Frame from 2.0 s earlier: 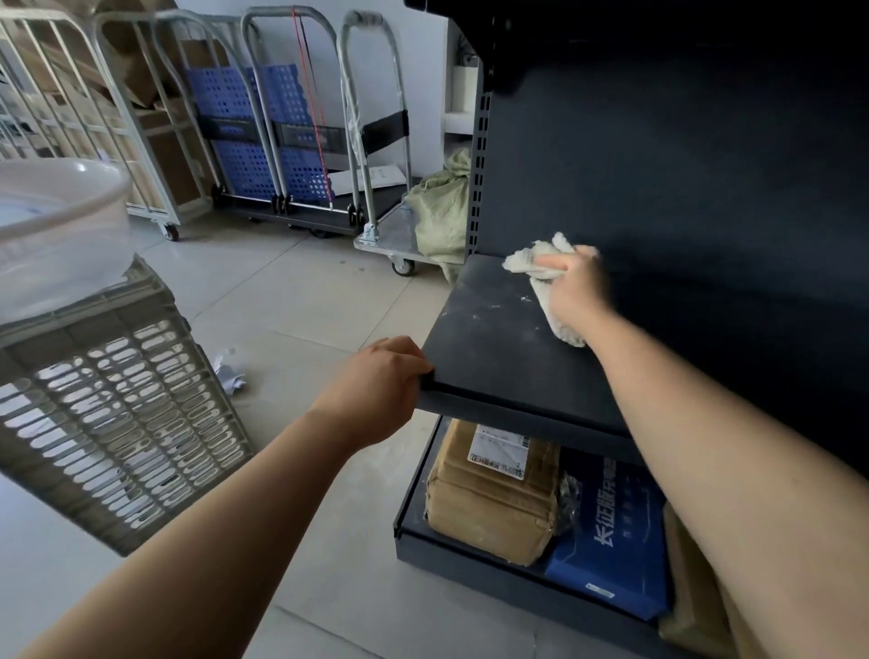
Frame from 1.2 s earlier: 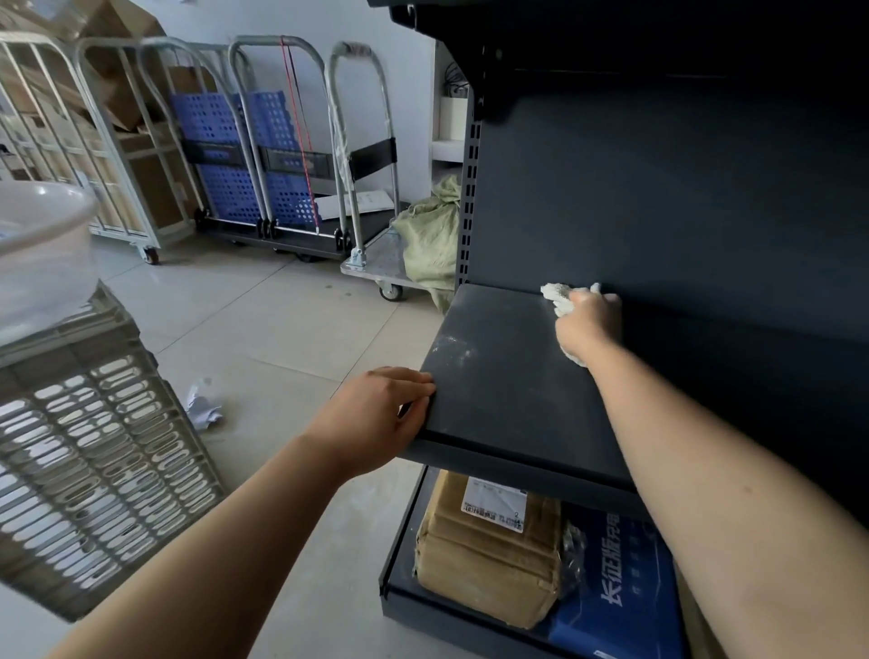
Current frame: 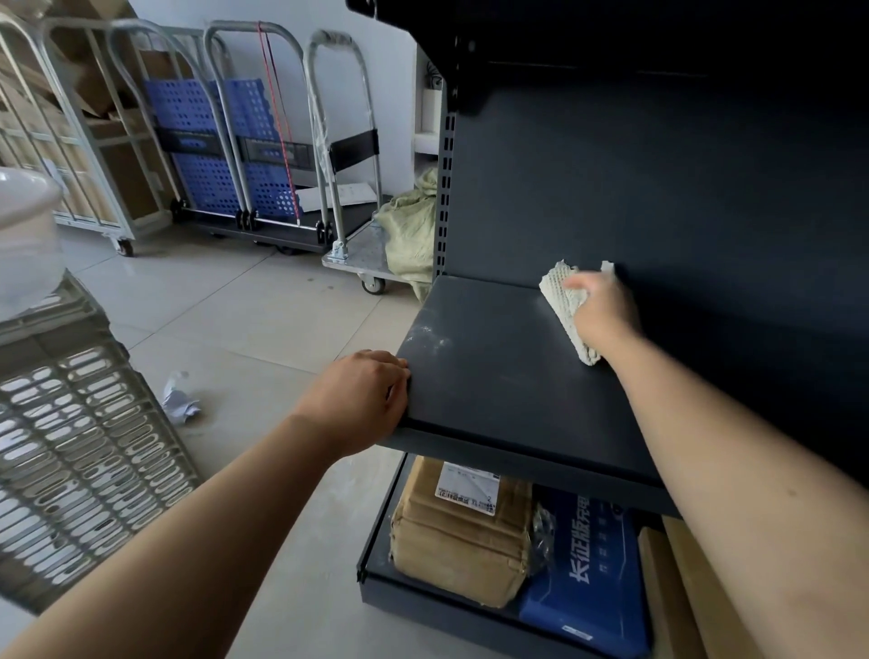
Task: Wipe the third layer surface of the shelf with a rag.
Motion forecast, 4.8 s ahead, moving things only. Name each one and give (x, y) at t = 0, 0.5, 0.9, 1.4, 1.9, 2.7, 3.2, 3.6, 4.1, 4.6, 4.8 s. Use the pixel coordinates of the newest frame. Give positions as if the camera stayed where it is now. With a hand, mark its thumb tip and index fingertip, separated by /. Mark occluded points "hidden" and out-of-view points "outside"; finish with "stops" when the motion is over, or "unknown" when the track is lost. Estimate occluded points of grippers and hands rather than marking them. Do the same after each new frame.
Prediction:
light grey woven rag: (569, 304) (486, 281) (458, 278) (524, 298) (556, 318) (503, 332) (463, 358) (415, 378) (426, 395) (581, 302) (551, 313)
left hand: (404, 382)/(402, 394) (404, 377)/(405, 388) (408, 378)/(407, 387) (410, 380)/(406, 386) (386, 439)/(389, 426) (368, 459)/(385, 399) (354, 454)/(384, 399) (343, 458)/(381, 398) (349, 459)/(382, 401) (369, 441)/(381, 401) (408, 420)/(406, 407)
right hand: (594, 306)/(567, 282) (500, 311)/(492, 281) (473, 282)/(456, 257) (532, 337)/(527, 299) (564, 347)/(548, 316) (519, 366)/(494, 336) (502, 374)/(458, 316) (459, 383)/(405, 389) (477, 397)/(418, 400) (577, 314)/(567, 294) (550, 348)/(532, 305)

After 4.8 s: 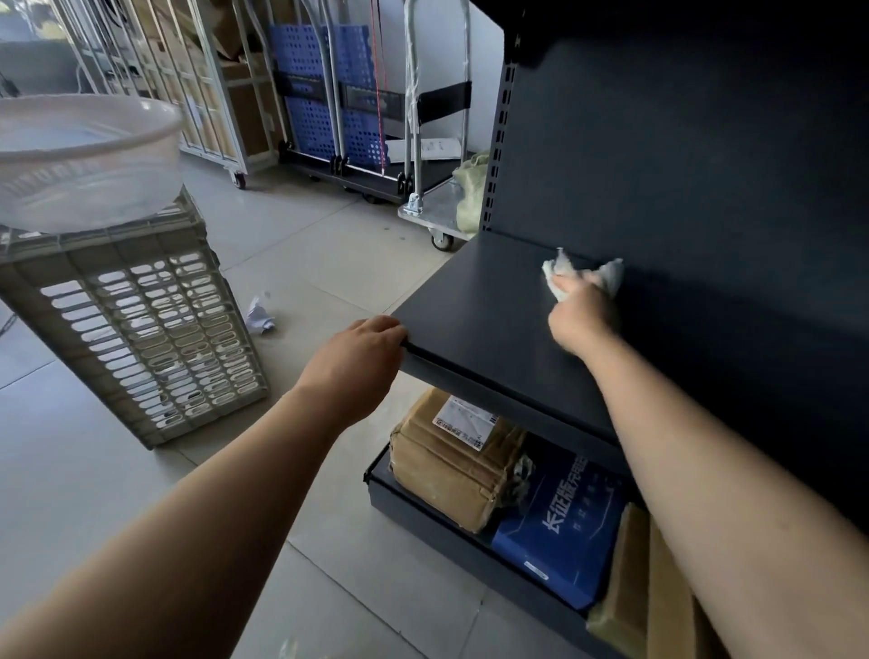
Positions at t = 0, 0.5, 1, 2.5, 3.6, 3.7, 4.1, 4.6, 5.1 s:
light grey woven rag: (576, 279) (760, 318) (505, 284) (808, 394) (402, 292) (411, 303) (533, 346) outside outside
left hand: (403, 343)/(409, 334) (444, 323)/(441, 322) (440, 329)/(441, 323) (508, 383)/(504, 374) (358, 378)/(380, 322) (368, 385)/(382, 328) (438, 421)/(450, 352) (684, 503)/(716, 419) outside
right hand: (565, 312)/(560, 269) (723, 344)/(743, 311) (502, 324)/(479, 283) (783, 431)/(777, 383) (403, 333)/(383, 303) (415, 347)/(390, 317) (537, 413)/(511, 362) (859, 509)/(836, 433) outside

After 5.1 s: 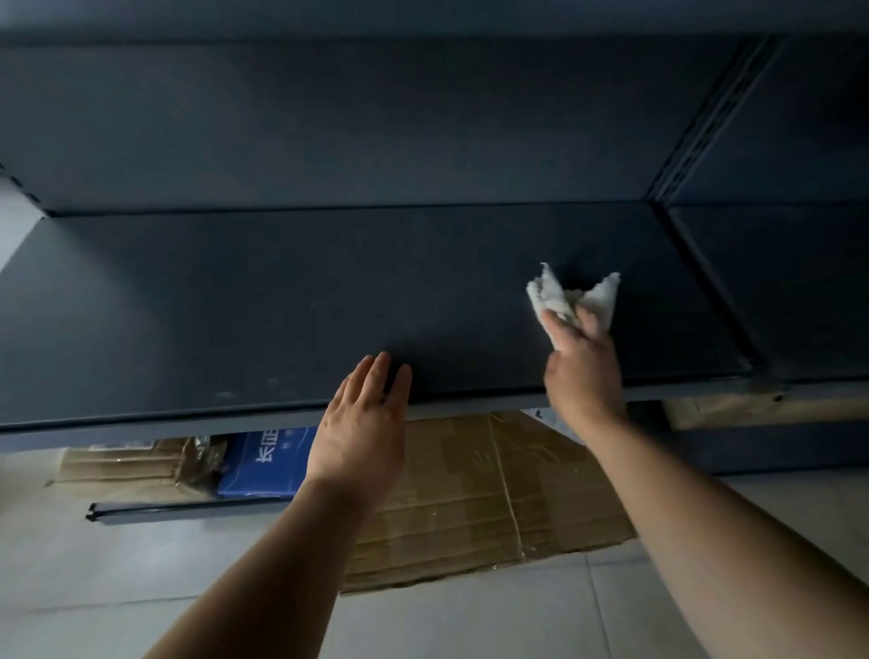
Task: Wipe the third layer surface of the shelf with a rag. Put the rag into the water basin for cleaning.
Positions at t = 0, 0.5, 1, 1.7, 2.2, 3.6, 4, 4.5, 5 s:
light grey woven rag: (572, 302) (509, 280) (338, 260) (250, 296) (132, 460) hidden hidden hidden outside
left hand: (388, 407)/(403, 343) (413, 366)/(406, 332) (296, 372)/(279, 337) (117, 426)/(103, 385) (73, 507)/(33, 418) unknown
right hand: (562, 348)/(550, 308) (504, 328)/(490, 294) (341, 307)/(315, 274) (261, 328)/(238, 302) (174, 481)/(153, 438) unknown

